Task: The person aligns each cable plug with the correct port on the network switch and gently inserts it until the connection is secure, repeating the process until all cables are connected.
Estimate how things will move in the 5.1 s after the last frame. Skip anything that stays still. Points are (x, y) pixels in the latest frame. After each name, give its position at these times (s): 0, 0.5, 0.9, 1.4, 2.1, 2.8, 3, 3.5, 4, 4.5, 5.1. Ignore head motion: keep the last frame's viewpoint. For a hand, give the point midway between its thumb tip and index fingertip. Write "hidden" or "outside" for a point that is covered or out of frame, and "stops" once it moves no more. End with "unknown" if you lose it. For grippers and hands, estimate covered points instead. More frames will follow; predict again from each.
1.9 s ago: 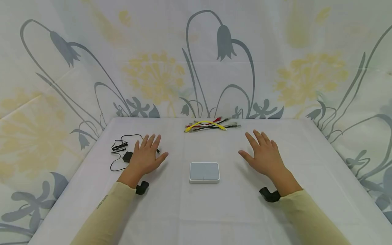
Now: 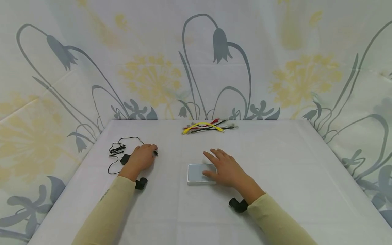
left hand: (157, 151) (159, 152) (159, 153) (161, 155) (166, 160) (173, 169) (175, 171) (180, 171) stops
right hand: (205, 162) (202, 169) (201, 174) (200, 172) (204, 170) stops

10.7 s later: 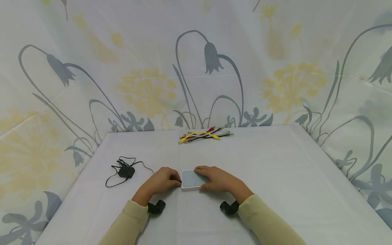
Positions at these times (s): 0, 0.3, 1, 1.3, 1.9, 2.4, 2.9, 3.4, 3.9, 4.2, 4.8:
white network switch: (195, 180) (195, 180) (193, 177) (191, 178) (190, 178) (186, 176) (178, 174) (168, 169) (164, 168) stops
left hand: (183, 183) (183, 182) (186, 178) (184, 175) (191, 179) (190, 178) (180, 173) (172, 169) (169, 167) stops
right hand: (198, 178) (198, 178) (196, 178) (196, 177) (196, 177) (192, 176) (183, 173) (173, 168) (167, 168) (169, 167) (174, 161)

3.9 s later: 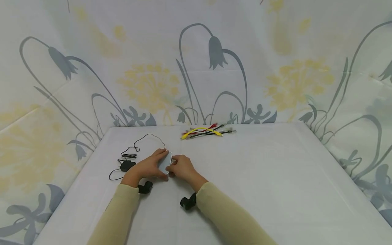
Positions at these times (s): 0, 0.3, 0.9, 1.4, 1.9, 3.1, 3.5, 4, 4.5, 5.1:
yellow ethernet cable: (202, 129) (202, 129) (202, 129) (202, 129) (201, 129) (211, 139) (190, 140) (188, 136) (186, 142) (200, 145)
right hand: (169, 164) (171, 163) (176, 158) (183, 147) (188, 142) (192, 137) (194, 138) (193, 136) (187, 142) (186, 150)

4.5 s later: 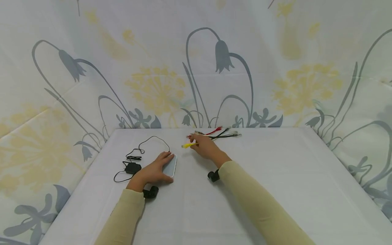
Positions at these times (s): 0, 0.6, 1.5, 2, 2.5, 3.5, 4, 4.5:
yellow ethernet cable: (191, 145) (205, 148) (204, 158) stops
right hand: (192, 145) (191, 152) (187, 159) (186, 160) stops

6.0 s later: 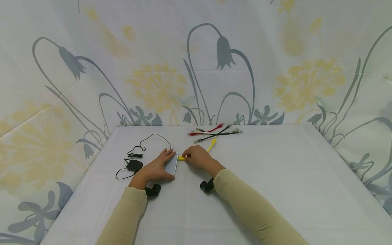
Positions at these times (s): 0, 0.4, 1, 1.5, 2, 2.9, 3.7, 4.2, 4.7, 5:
black ethernet cable: (214, 135) (214, 135) (214, 135) (214, 135) (215, 135) (216, 136) (219, 136) (221, 145) (215, 152) (214, 154)
right hand: (185, 157) (187, 157) (192, 150) (198, 141) (200, 140) (202, 139) (202, 140) (200, 146) (196, 152) (194, 154)

